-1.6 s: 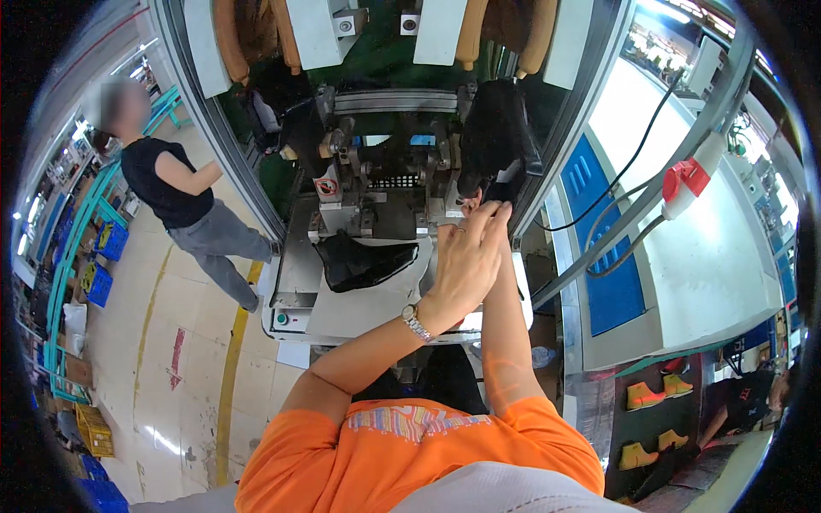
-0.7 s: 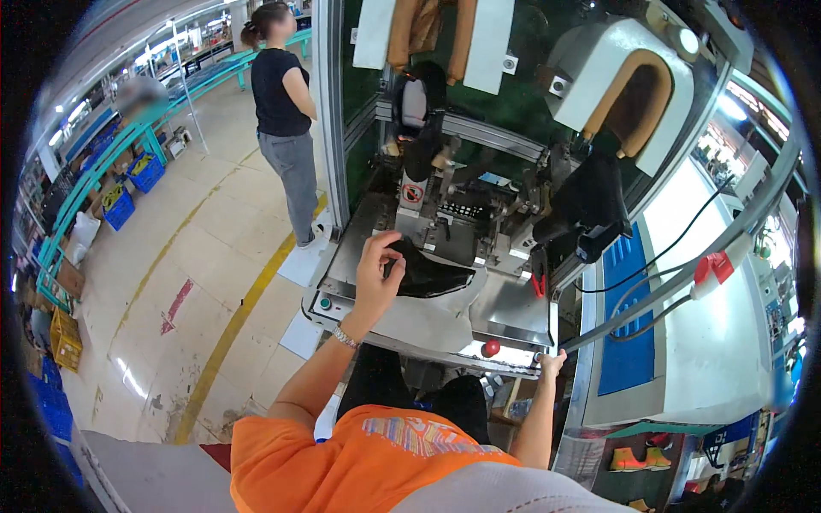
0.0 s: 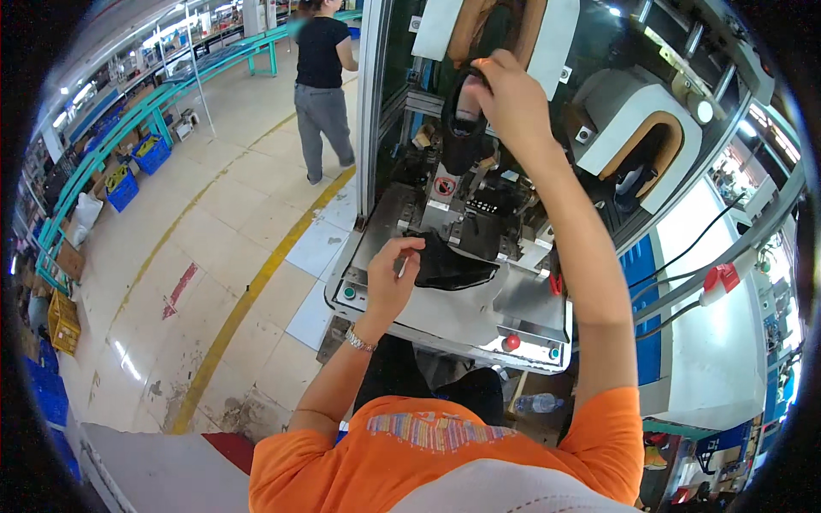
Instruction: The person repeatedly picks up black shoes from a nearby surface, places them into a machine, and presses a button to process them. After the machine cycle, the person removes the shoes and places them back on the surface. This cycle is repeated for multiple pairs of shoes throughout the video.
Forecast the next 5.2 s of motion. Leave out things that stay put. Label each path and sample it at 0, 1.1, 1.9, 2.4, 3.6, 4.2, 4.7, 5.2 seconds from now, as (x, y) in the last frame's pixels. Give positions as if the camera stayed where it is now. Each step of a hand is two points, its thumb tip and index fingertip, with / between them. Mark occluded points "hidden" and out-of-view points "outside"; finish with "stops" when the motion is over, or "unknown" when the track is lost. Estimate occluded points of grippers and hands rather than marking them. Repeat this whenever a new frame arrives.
black leather shoe upper: (464, 118) (563, 451) hidden hidden hidden hidden hidden hidden
black leather shoe upper: (449, 265) (449, 265) (449, 265) (449, 265) (436, 345) (437, 350) (468, 215) (470, 132)
left hand: (411, 255)/(416, 242) (571, 436)/(570, 439) (496, 383)/(497, 382) (419, 318)/(420, 311) (454, 315)/(437, 314) (427, 323)/(421, 317) (432, 165)/(439, 169) (446, 93)/(454, 92)
right hand: (482, 81)/(483, 67) (564, 481)/(581, 467) (575, 448)/(571, 452) (535, 329)/(518, 326) (502, 324)/(495, 308) (474, 324)/(462, 309) (517, 195)/(518, 180) (505, 106)/(502, 101)

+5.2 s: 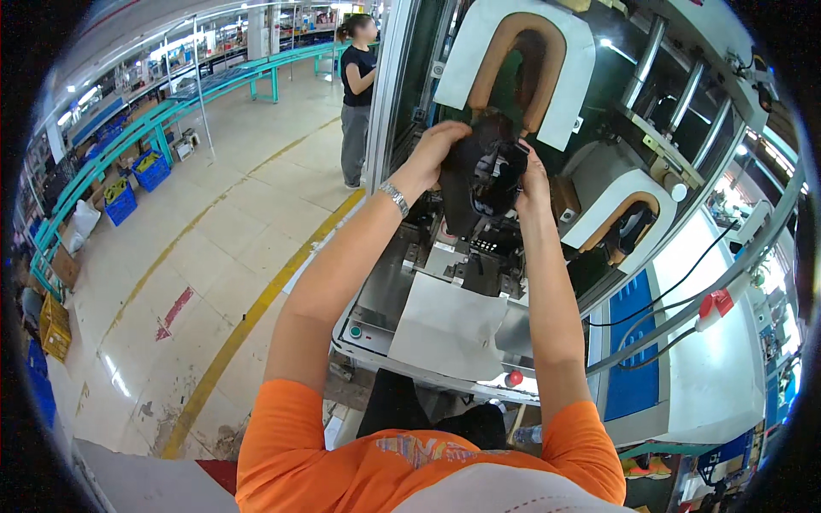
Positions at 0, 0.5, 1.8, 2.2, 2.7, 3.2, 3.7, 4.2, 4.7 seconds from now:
black leather shoe upper: (625, 231) (625, 231) (625, 231) (625, 231) (625, 231) (625, 231) (625, 231) (621, 246) (600, 371)
black leather shoe upper: (484, 169) (488, 160) (485, 153) (485, 153) (485, 154) (492, 161) stops
left hand: (464, 130)/(471, 129) (465, 121)/(475, 113) (472, 215)/(488, 179) (466, 214)/(485, 179) (460, 224)/(485, 189) (424, 240)/(427, 205) (343, 330)/(319, 312) (451, 312)/(451, 284) (602, 418)/(608, 370)
right hand: (518, 145)/(515, 139) (520, 129)/(524, 121) (482, 208)/(472, 198) (480, 208)/(471, 200) (475, 215)/(467, 207) (487, 245)/(479, 239) (658, 379)/(652, 370) (648, 283)/(660, 266) (635, 383)/(647, 360)

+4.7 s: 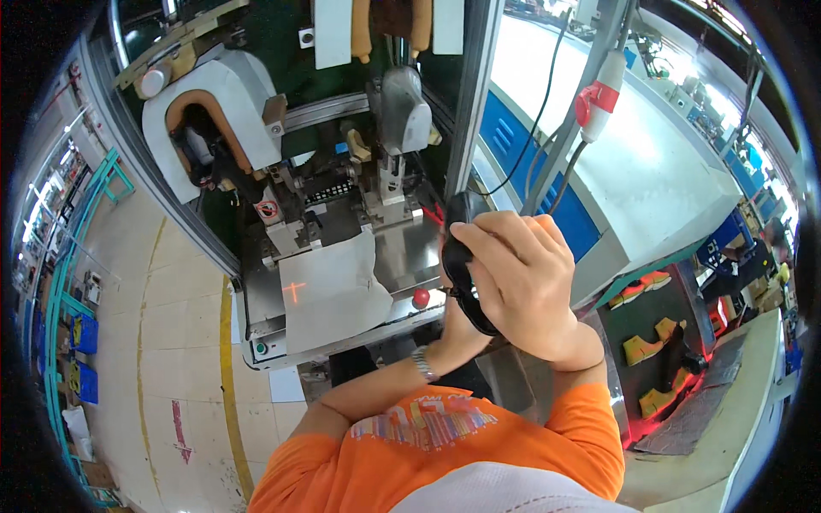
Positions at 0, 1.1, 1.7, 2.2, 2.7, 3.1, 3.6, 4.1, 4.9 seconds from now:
black leather shoe upper: (464, 256) (634, 337) (661, 301) stops
black leather shoe upper: hidden hidden (675, 356) (675, 356) (675, 356) (690, 363) (677, 349) (538, 310) (388, 295)
left hand: (512, 302)/(473, 250) (459, 344)/(465, 344) (414, 339)/(420, 333) (502, 320)/(509, 301) (620, 275)/(640, 241) (622, 279)/(644, 252) (633, 285)/(638, 259) (499, 300)/(515, 301) (419, 254)/(425, 257)
right hand: (480, 263)/(469, 230) (657, 334)/(655, 335) (555, 369)/(557, 364) (617, 383)/(622, 379) (661, 349)/(665, 347) (671, 358)/(674, 349) (692, 350)/(694, 340) (596, 333)/(600, 325) (487, 344)/(484, 336)

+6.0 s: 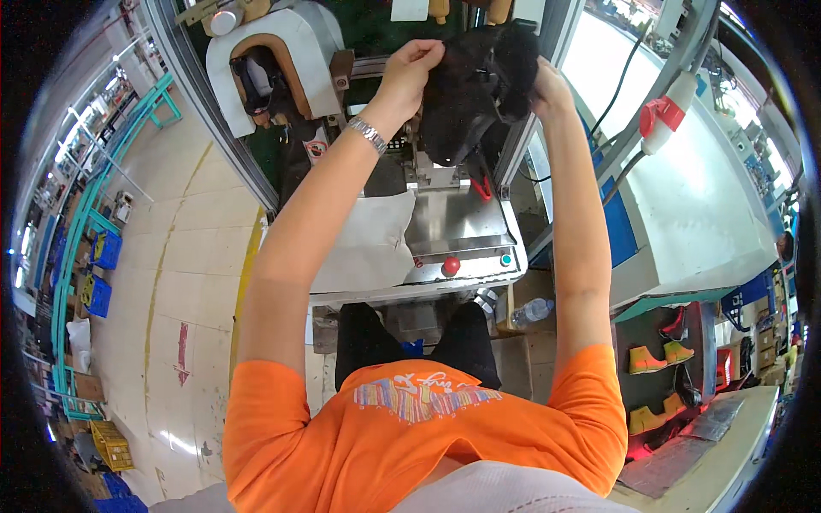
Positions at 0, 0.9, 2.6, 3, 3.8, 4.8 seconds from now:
black leather shoe upper: (267, 92) (267, 92) (267, 92) (267, 92) (266, 90) (519, 318)
black leather shoe upper: (472, 92) (468, 80) (463, 67) stops
left hand: (441, 49)/(444, 46) (494, 169)/(496, 116) (395, 223)/(399, 185) (350, 255)/(346, 227) (273, 280)/(269, 264) (515, 297)/(515, 286)
right hand: (513, 54)/(507, 49) (472, 152)/(457, 145) (510, 246)/(528, 234) (513, 258)/(532, 242) (261, 60)/(254, 57) (513, 368)/(553, 320)

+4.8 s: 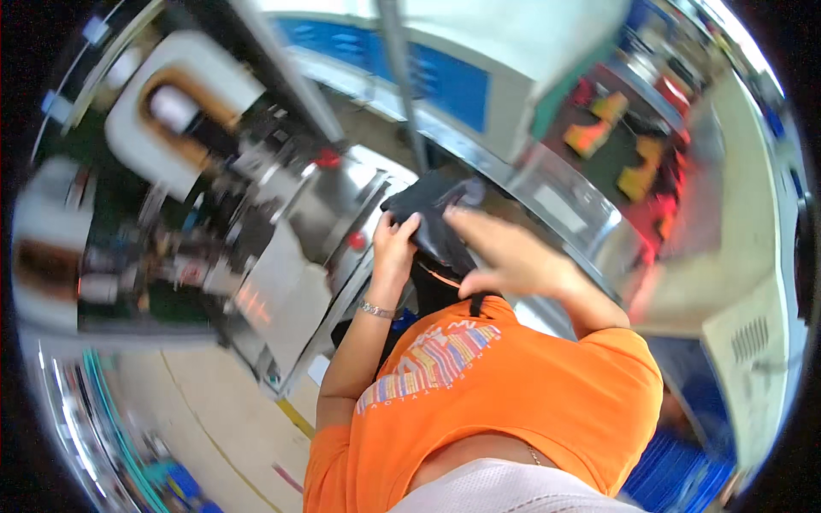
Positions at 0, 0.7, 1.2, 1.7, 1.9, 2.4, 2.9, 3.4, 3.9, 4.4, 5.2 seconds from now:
black leather shoe upper: (436, 228) (587, 122) (575, 118) (575, 118) (575, 118) (575, 118) (575, 118) (575, 118) (575, 118) (575, 118) hidden
black leather shoe upper: (648, 128) (648, 128) (648, 128) (648, 128) (648, 128) (646, 125) (641, 113) (556, 166) (317, 210) (280, 322) (226, 436)
left hand: (417, 216)/(410, 205) (496, 172)/(497, 165) (522, 107)/(526, 94) (546, 66)/(541, 34) (545, 63)/(542, 32) (545, 61)/(527, 29) (549, 71)/(547, 40) (524, 174)/(538, 178) (372, 245)/(322, 209) (261, 279)/(286, 268) (232, 384)/(236, 378)
right hand: (464, 277)/(456, 207) (611, 135)/(613, 128) (552, 164)/(557, 157) (630, 145)/(637, 145) (637, 136)/(643, 139) (653, 126)/(649, 128) (681, 164)/(659, 135) (631, 194)/(575, 179) (393, 152)/(370, 152) (298, 221)/(305, 230) (238, 348)/(249, 329)

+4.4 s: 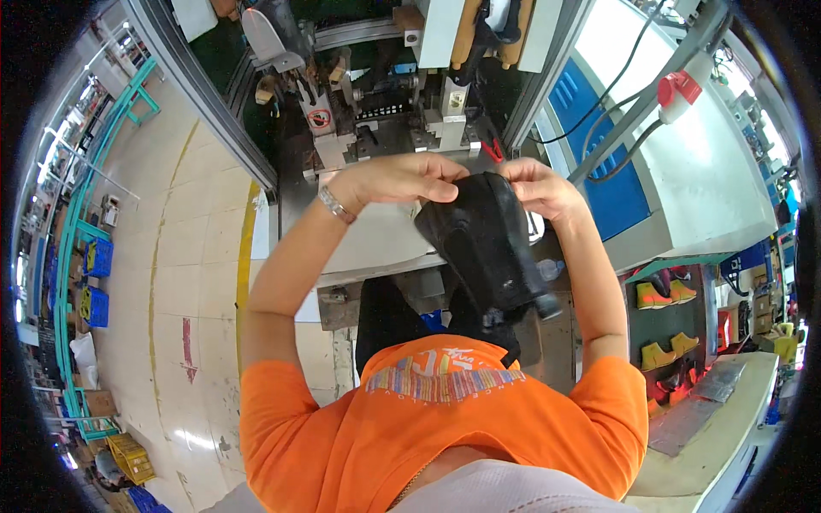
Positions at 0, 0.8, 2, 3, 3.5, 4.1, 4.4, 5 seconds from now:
black leather shoe upper: (488, 246) (328, 297) (299, 50) (291, 45) (294, 45) stops
left hand: (456, 195)/(466, 205) (340, 248)/(334, 243) (260, 29)/(266, 23) (282, 64)/(271, 43) (281, 78)/(282, 67) (278, 87)/(283, 76) (286, 91)/(285, 75) (290, 91)/(287, 79)
right hand: (518, 187)/(503, 195) (388, 224)/(407, 219) (322, 10)/(324, 4) (342, 88)/(334, 83) (336, 87)/(324, 87) (343, 87)/(333, 87) (345, 84)/(340, 87) (340, 93)/(329, 92)

